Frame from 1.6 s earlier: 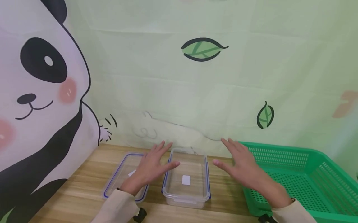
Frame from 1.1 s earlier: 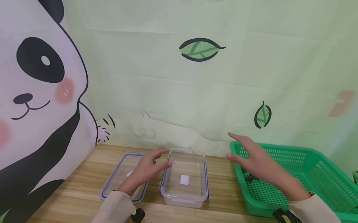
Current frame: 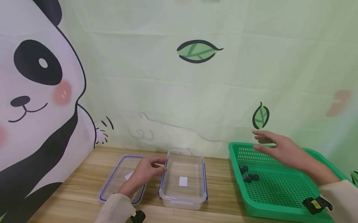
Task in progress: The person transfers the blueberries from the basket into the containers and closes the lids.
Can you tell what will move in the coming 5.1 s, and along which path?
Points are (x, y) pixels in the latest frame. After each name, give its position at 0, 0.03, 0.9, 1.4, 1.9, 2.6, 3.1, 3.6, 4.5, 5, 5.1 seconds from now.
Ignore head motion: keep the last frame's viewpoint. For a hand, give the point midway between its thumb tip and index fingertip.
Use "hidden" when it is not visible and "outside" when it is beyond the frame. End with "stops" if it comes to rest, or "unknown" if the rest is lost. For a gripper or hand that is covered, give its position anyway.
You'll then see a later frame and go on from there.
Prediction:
blueberry: (256, 178) (256, 178) (256, 178) (256, 178) (256, 178) (255, 177) (256, 176) (258, 159) (245, 140) (231, 142) (228, 143)
right hand: (244, 137) (245, 138) (251, 150) (250, 160) (249, 168) (248, 172) (248, 169) (249, 155) (239, 138) (226, 140) (223, 140)

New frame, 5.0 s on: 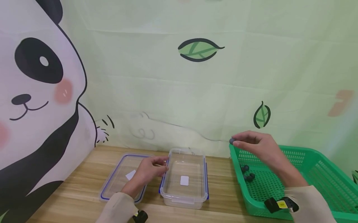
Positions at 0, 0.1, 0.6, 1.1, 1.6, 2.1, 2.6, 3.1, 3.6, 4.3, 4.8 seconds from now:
blueberry: (232, 141) (229, 142) (203, 154) (183, 167) (174, 178) (172, 185) (170, 188) (169, 190) stops
right hand: (227, 139) (224, 139) (200, 151) (181, 162) (172, 172) (170, 179) (170, 179) (175, 169) (192, 154) (220, 141) (242, 138)

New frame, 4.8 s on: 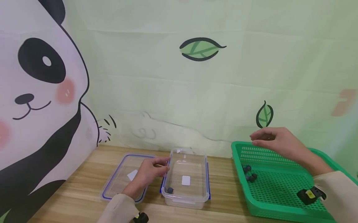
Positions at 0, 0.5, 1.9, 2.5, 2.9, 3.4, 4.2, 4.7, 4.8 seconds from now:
blueberry: (254, 176) (254, 176) (254, 177) (255, 168) (255, 155) (254, 143) (236, 143) (204, 157) (199, 160)
right hand: (244, 138) (252, 148) (247, 172) (247, 164) (247, 152) (247, 139) (230, 140) (201, 153) (196, 156)

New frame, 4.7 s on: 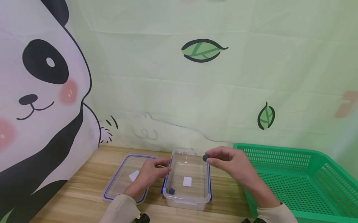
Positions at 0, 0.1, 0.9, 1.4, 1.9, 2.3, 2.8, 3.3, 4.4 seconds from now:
blueberry: (206, 158) (201, 160) (183, 185) (183, 188) hidden hidden hidden hidden hidden
blueberry: (253, 181) (253, 181) (253, 181) (253, 181) (253, 181) (253, 181) (253, 181) (253, 181) (246, 149)
right hand: (203, 154) (198, 157) (180, 180) (180, 182) (182, 174) (199, 146) (236, 140) (246, 166) (239, 145)

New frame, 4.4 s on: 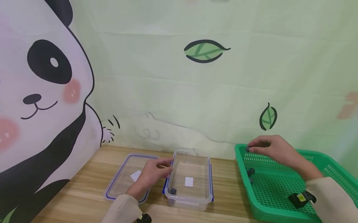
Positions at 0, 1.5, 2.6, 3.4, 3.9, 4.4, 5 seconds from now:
blueberry: (248, 149) (186, 186) hidden hidden hidden hidden hidden
blueberry: (251, 180) (251, 180) (251, 180) (251, 180) (251, 180) (251, 180) (250, 156)
right hand: (241, 146) (184, 180) (217, 142) (240, 153) (244, 170) (243, 174) (242, 153)

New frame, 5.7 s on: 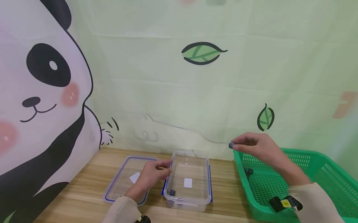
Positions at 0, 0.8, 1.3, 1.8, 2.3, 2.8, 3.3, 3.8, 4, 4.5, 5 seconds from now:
blueberry: (232, 146) (191, 174) (201, 206) stops
blueberry: (251, 172) (251, 172) (251, 172) (251, 172) (251, 172) (251, 172) (251, 172) (250, 171) (250, 171) (249, 161) (243, 138)
right hand: (226, 143) (189, 170) (185, 182) (195, 162) (222, 145) (240, 150) (244, 162) (243, 167) (244, 167) (242, 157) (238, 137)

